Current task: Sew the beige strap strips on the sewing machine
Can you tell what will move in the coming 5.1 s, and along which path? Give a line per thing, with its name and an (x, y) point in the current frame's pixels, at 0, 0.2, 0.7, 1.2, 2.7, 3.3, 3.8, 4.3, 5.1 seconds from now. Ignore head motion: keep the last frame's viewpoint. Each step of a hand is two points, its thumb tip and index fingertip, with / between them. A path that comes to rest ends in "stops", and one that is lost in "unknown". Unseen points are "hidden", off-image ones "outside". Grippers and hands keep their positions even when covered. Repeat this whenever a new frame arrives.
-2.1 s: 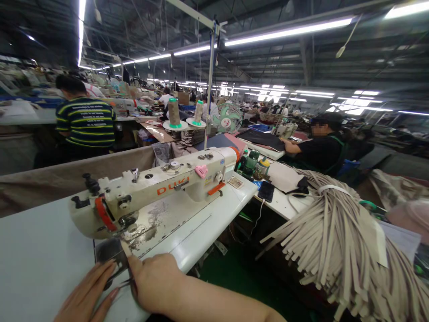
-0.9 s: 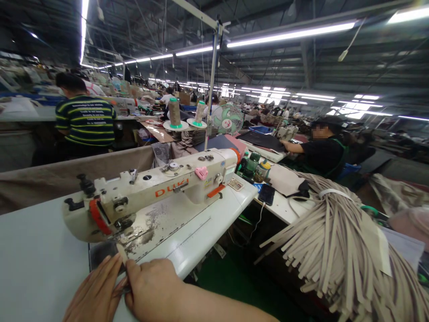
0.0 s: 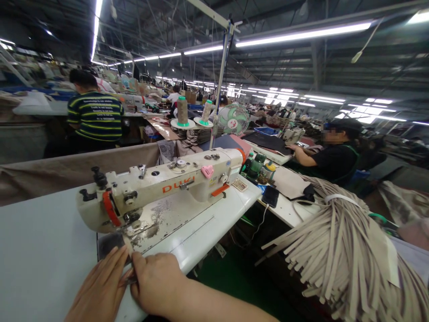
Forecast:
beige strap strip: (128, 245) (128, 246) (130, 246) (122, 232) (91, 200) (68, 223) (69, 234) (134, 263) (130, 278)
small black thread snips: (130, 278) (131, 278) (163, 254) (161, 254) (158, 257) (160, 255) (159, 256) (162, 260) (269, 261)
left hand: (124, 279)/(126, 251) (126, 278)/(127, 250) (130, 264)/(130, 246) (128, 255)/(127, 238) (120, 228)/(124, 223) (114, 239)/(117, 241) (122, 246)/(124, 247) (130, 266)/(132, 247) (136, 271)/(133, 262)
right hand: (129, 285)/(135, 261) (132, 285)/(136, 260) (168, 252)/(157, 242) (165, 251)/(155, 245) (164, 250)/(156, 247) (164, 252)/(156, 248) (165, 252)/(156, 249) (166, 261)/(156, 251) (263, 250)/(265, 254)

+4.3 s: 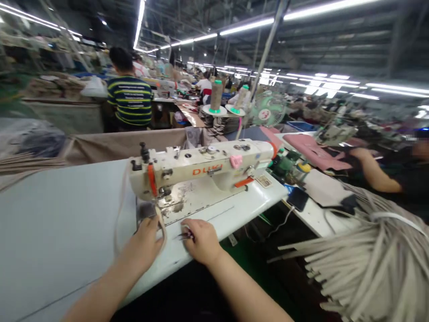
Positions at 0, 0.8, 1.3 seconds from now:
beige strap strip: (163, 231) (159, 242) (158, 242)
beige strap strip: hidden (302, 255) (285, 254)
small black thread snips: (186, 234) (286, 265) (290, 262)
left hand: (160, 232)/(162, 217) (164, 237)/(162, 230) (162, 236)/(160, 228)
right hand: (189, 236)/(182, 226) (282, 252)/(283, 257) (284, 250)/(284, 256)

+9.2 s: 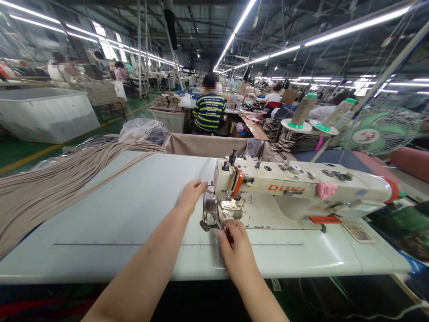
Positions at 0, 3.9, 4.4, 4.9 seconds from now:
beige strap strip: (221, 240) hidden hidden (220, 216)
small black thread snips: (229, 236) hidden hidden (219, 243)

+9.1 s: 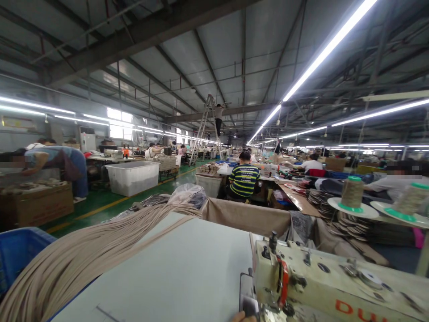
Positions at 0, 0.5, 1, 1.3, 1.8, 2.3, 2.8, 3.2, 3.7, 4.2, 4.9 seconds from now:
beige strap strip: hidden hidden (259, 315) outside (256, 301) (256, 303) (255, 293) (250, 265) (239, 251) (232, 263) (237, 277)

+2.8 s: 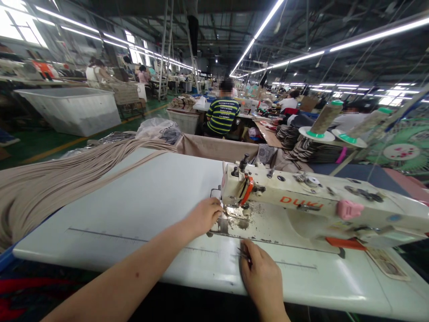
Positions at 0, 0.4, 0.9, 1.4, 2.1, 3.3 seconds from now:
beige strap strip: (223, 199) (222, 183) (212, 174) (207, 182) (209, 191) (216, 253)
small black thread snips: (245, 255) (246, 255) (245, 255) (245, 255) (244, 255) outside
left hand: (220, 212)/(225, 211) (225, 201)/(232, 197) (222, 203)/(224, 203) (218, 211)/(218, 214) (228, 231)/(226, 225) (219, 258)/(221, 233)
right hand: (250, 255)/(243, 242) (250, 255)/(244, 242) (251, 255)/(244, 242) (251, 256)/(244, 243) (250, 257)/(244, 243) outside

